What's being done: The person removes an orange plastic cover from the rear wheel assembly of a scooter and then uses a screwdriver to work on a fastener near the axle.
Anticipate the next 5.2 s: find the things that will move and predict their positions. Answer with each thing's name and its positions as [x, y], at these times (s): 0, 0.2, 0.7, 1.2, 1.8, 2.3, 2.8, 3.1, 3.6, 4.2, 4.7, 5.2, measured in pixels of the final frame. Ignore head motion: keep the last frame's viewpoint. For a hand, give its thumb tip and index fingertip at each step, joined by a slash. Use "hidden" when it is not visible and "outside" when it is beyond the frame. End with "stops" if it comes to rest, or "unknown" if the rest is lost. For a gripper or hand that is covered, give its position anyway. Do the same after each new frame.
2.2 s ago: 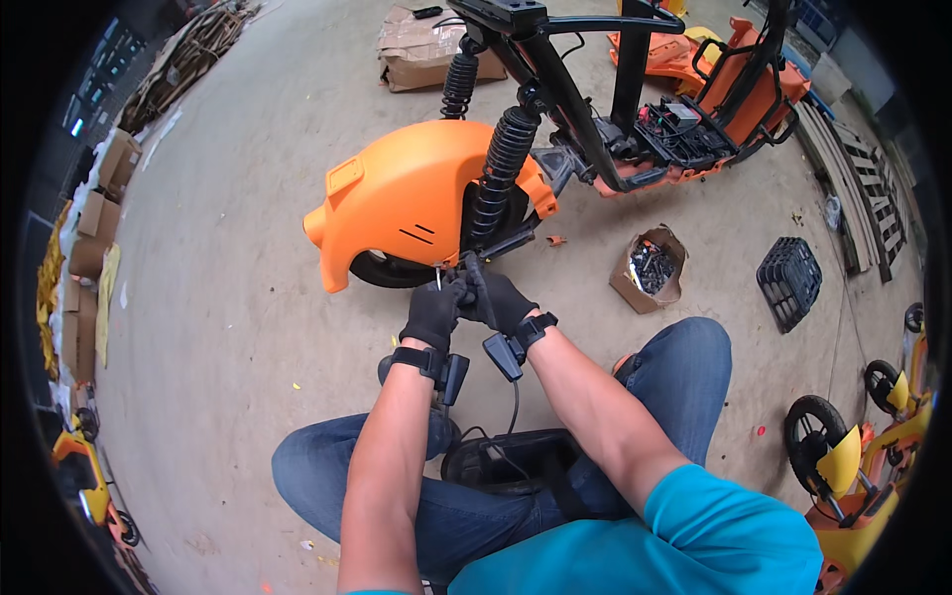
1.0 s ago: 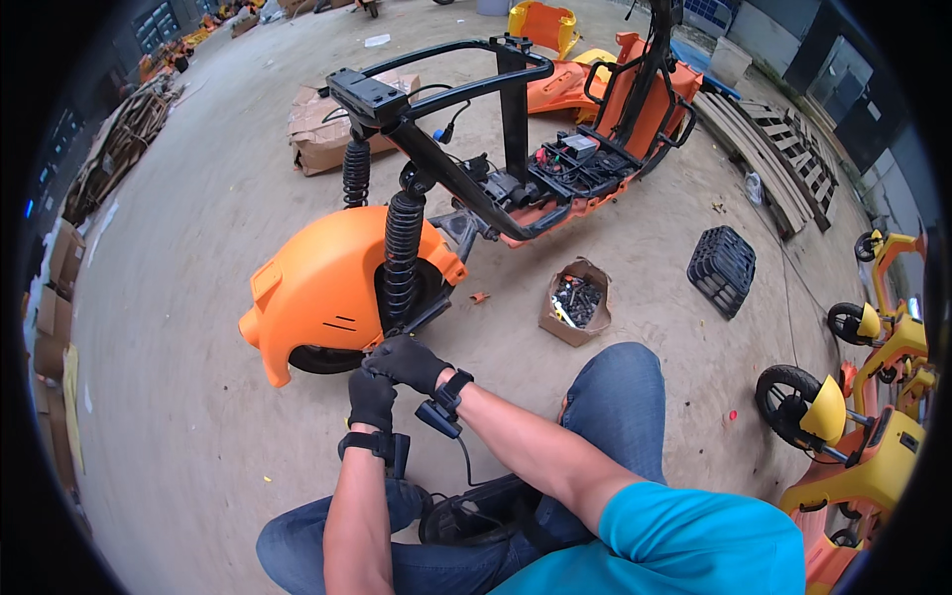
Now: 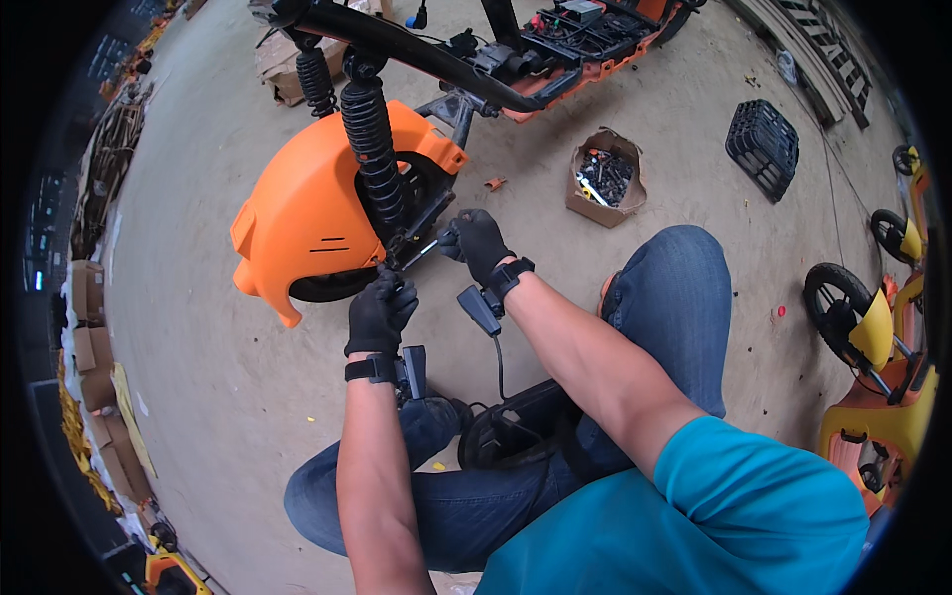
silver socket wrench: [425, 248] [423, 259] [430, 273] [424, 272] [423, 260] [419, 250] [419, 250] [417, 253] [412, 259] [334, 288] [416, 285] [420, 313]
left hand: [391, 275]/[394, 277] [383, 275]/[392, 274] [404, 312]/[394, 275] [400, 306]/[389, 274] [390, 282]/[390, 276] [383, 284]/[387, 272] [377, 267]/[393, 278] [379, 267]/[397, 277] [378, 268]/[394, 276] [377, 273]/[389, 276] [378, 270]/[390, 270] [389, 283]/[399, 279]
right hand: [454, 220]/[456, 212] [454, 231]/[452, 228] [455, 253]/[446, 259] [451, 250]/[443, 256] [445, 233]/[444, 234] [429, 216]/[434, 215] [427, 220]/[436, 214] [425, 219]/[435, 213] [422, 223]/[431, 212] [346, 288]/[343, 278] [411, 260]/[411, 280] [391, 275]/[387, 289]

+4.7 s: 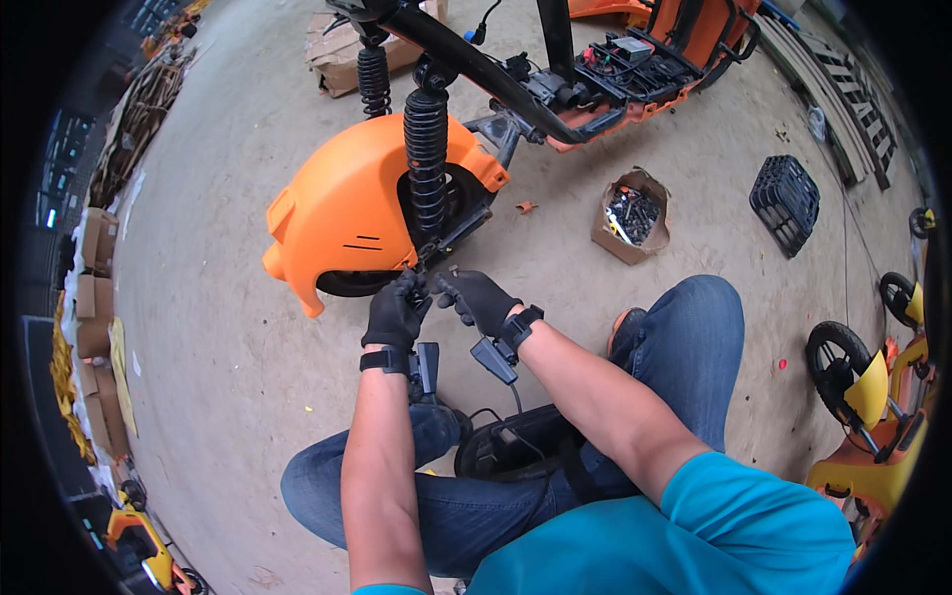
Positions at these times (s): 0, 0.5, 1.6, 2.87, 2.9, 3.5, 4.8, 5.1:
silver socket wrench: [443, 293] [443, 322] [448, 317] stops
left hand: [406, 273]/[418, 275] [416, 288]/[426, 285] [419, 265]/[429, 274] [418, 264]/[428, 275] [417, 264]/[429, 275] [425, 267]/[431, 272] [413, 265]/[422, 273] [414, 265]/[423, 273]
right hand: [442, 269]/[439, 287] [420, 280]/[414, 293] [427, 277]/[418, 288] [419, 282]/[415, 296] [420, 281]/[415, 294] [419, 286]/[414, 295] [422, 281]/[418, 285] [424, 275]/[418, 284]

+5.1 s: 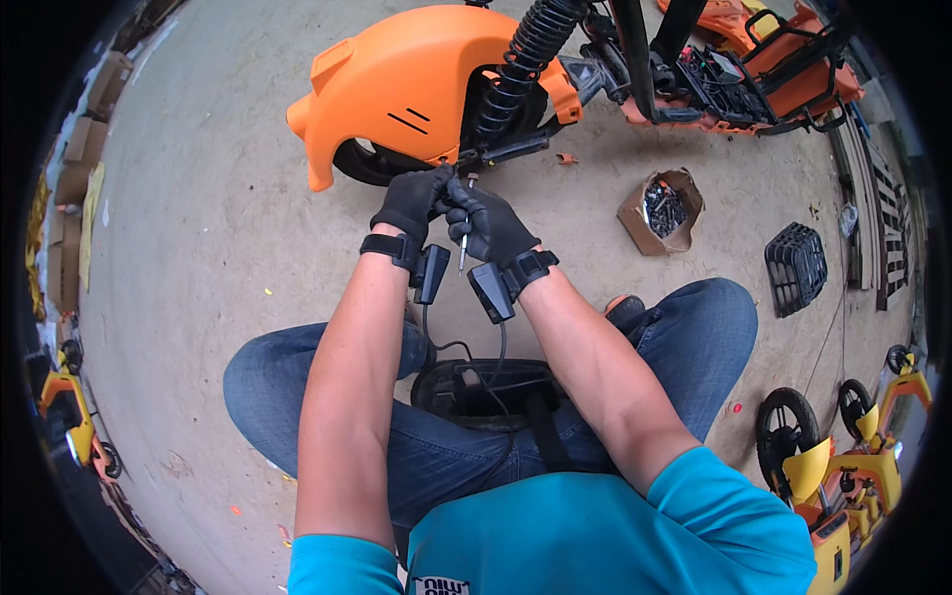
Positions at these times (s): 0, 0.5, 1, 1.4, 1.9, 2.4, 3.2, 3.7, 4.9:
left hand: [445, 168]/[451, 179] [445, 168]/[452, 178] [438, 182]/[440, 191] [455, 195]/[444, 198] [449, 181]/[450, 188] [441, 184]/[456, 187] [437, 180]/[461, 196] [435, 190]/[459, 194] [457, 197]/[449, 221]

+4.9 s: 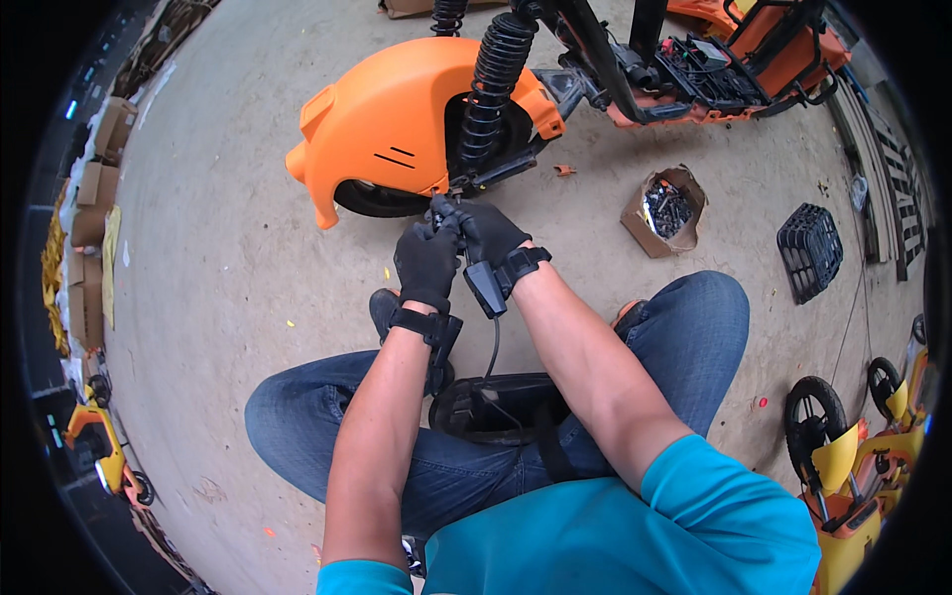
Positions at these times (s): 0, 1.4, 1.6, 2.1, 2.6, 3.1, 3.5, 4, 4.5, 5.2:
left hand: [453, 221]/[448, 245] [446, 219]/[441, 238] [449, 223]/[442, 242] [451, 222]/[445, 244] [445, 218]/[439, 237] [452, 220]/[449, 240] [448, 216]/[451, 237] [449, 215]/[457, 232] [445, 211]/[458, 224] [434, 217]/[451, 227]

